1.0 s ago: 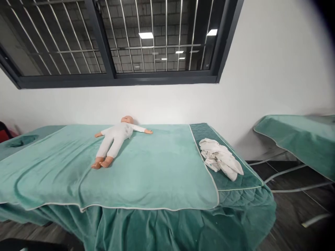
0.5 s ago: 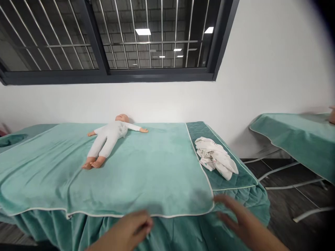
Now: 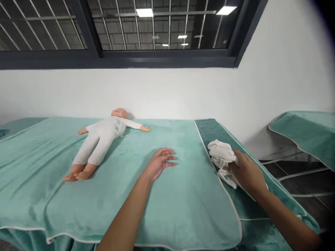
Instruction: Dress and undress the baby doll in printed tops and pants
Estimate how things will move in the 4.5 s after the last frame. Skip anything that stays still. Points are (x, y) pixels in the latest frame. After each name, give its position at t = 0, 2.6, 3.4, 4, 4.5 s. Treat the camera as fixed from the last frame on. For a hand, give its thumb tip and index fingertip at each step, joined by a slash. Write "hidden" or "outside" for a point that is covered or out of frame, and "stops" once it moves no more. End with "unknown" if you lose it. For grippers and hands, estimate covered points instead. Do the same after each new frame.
white printed baby top: (224, 155) (173, 154) (145, 181) (153, 191) (176, 175)
white printed baby pants: (228, 176) (238, 166) (243, 171) stops
left hand: (172, 152)/(173, 151) (151, 152)/(151, 142) (121, 131)/(143, 129) (112, 136)/(127, 127) (116, 161)/(123, 149)
right hand: (231, 160)/(231, 149) (244, 166)/(246, 159) (147, 156)/(158, 151) (192, 139)/(189, 134) (230, 160)/(222, 157)

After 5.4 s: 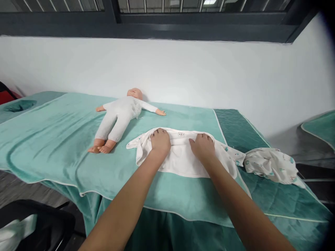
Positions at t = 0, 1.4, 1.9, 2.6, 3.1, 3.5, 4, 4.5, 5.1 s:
white printed baby top: (182, 155) (182, 138) (181, 140) (181, 142) (181, 141) (180, 142) (180, 140) (181, 136) (181, 136)
left hand: (163, 137)/(164, 133) (172, 124)/(166, 113) (176, 126)/(174, 124) (178, 126)/(173, 121) (178, 127)/(173, 121) (179, 126)/(173, 120) (178, 122)/(172, 115) stops
right hand: (192, 139)/(197, 137) (188, 128)/(195, 122) (189, 129)/(187, 124) (182, 130)/(187, 124) (183, 130)/(188, 123) (184, 129)/(190, 122) (183, 129)/(189, 122) (185, 124)/(191, 118) (185, 125)/(190, 119)

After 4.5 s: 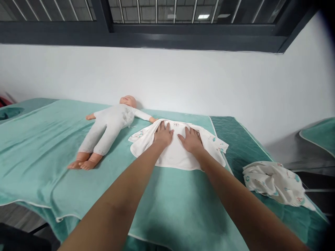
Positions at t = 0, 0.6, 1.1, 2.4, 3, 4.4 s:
left hand: (173, 129)/(168, 122) (173, 130)/(168, 124) (173, 130)/(169, 125) (131, 135)/(134, 133) (133, 135)/(134, 127) (135, 135)/(134, 130)

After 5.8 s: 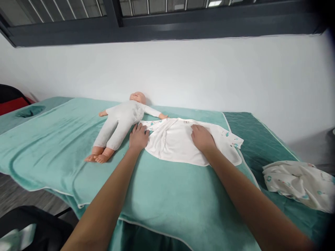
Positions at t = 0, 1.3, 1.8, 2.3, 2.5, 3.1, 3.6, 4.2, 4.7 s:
white printed baby top: (182, 142) (183, 135) (184, 136) (184, 136) (184, 135) (184, 135) (185, 135) (182, 143) (184, 142)
right hand: (194, 132)/(191, 127) (170, 122)/(168, 120) (169, 124)/(166, 118) (171, 127)/(163, 121) (170, 124)/(165, 121) (170, 121)/(166, 117) (167, 122)/(168, 114) (180, 126)/(179, 117) (213, 126)/(208, 122)

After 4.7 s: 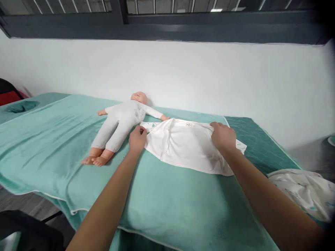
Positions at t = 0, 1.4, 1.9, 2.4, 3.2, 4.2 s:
baby doll with white cloth body: (127, 114) (123, 110) (194, 124) (196, 136) (199, 142) (209, 144)
white printed baby top: (188, 146) (230, 155) (230, 155) (230, 155) (171, 147) (178, 149)
left hand: (145, 130)/(145, 131) (110, 112)/(117, 116) (183, 129)/(180, 124) (186, 139)/(183, 137) (163, 129)/(163, 132) (159, 126)/(160, 129)
right hand: (217, 131)/(211, 126) (130, 95)/(133, 96) (198, 98)/(206, 95) (201, 114)/(208, 109) (166, 122)/(170, 121) (174, 131)/(178, 129)

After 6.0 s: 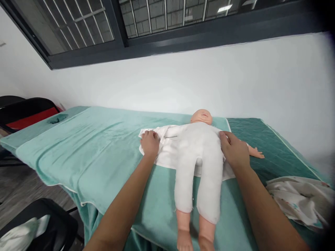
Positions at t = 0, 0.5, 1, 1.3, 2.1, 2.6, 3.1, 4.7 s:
baby doll with white cloth body: (199, 144) (182, 140) (182, 141) (182, 141) (182, 141) (182, 141) (182, 141) (180, 145)
white printed baby top: (167, 147) (208, 166) (207, 166) (166, 137) (172, 141) (171, 144) (174, 142) (212, 156)
left hand: (155, 134)/(156, 135) (163, 134)/(164, 131) (169, 126)/(170, 127) (195, 145)/(196, 147) (178, 174)/(183, 167) (155, 140)/(155, 132) (169, 142)/(174, 137) (206, 130)/(210, 127)
right hand: (222, 134)/(219, 134) (200, 142)/(199, 132) (198, 146)/(197, 133) (198, 146)/(197, 132) (199, 145)/(196, 133) (198, 144)/(195, 132) (199, 142)/(196, 130) (229, 135)/(229, 137)

